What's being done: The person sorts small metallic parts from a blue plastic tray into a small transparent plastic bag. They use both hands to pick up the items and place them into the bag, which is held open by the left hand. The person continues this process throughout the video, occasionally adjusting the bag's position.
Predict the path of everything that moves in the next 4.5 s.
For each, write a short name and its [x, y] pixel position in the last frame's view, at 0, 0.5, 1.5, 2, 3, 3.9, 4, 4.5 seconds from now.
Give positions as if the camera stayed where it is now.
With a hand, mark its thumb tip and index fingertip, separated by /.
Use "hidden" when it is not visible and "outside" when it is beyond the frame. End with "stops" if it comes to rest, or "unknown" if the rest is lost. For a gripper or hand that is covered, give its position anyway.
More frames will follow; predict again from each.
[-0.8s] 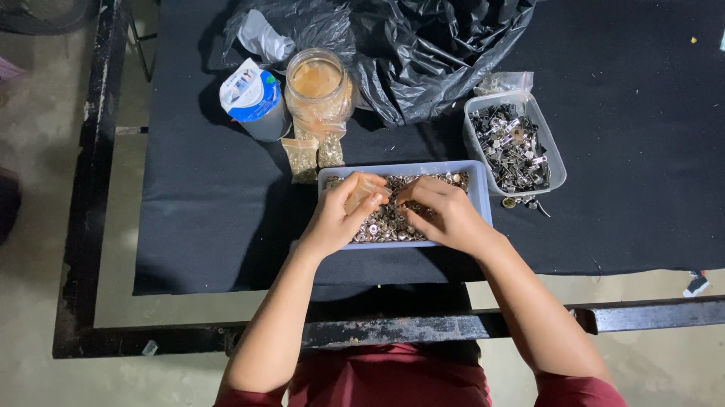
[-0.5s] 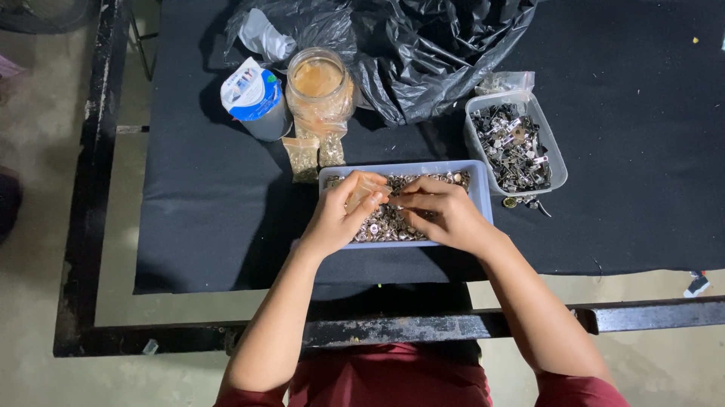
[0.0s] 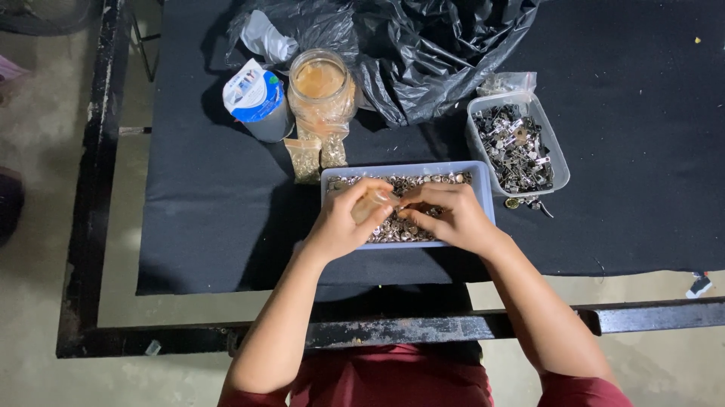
small transparent plastic bag: [373, 205] [381, 221] [384, 226] [390, 228] [395, 234] [401, 232] stops
left hand: [389, 210]/[391, 193] [399, 226]/[402, 211] [402, 228]/[409, 215] [410, 226]/[410, 217] [414, 224]/[417, 222] [419, 218]/[423, 217] [420, 222]/[423, 220] [421, 229]/[418, 217]
right hand: [403, 210]/[397, 205] [403, 220]/[400, 211] [408, 224]/[406, 200] [404, 221]/[403, 210] [413, 218]/[411, 232] [412, 218]/[419, 232] [415, 221]/[425, 233] [418, 216]/[429, 229]

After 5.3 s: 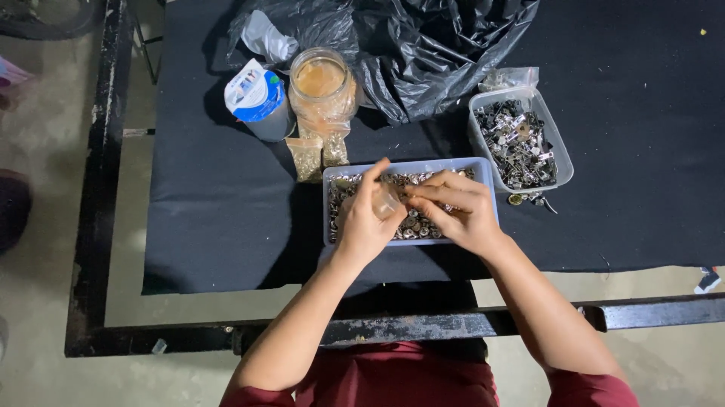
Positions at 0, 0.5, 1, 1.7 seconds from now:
small transparent plastic bag: [386, 201] [399, 213] [395, 207] [385, 192]
left hand: [402, 209]/[387, 165] [406, 221]/[412, 179] [409, 220]/[407, 198] [394, 196]/[402, 182]
right hand: [411, 198]/[408, 194] [405, 212]/[402, 216] [404, 212]/[413, 205] [405, 216]/[401, 210]

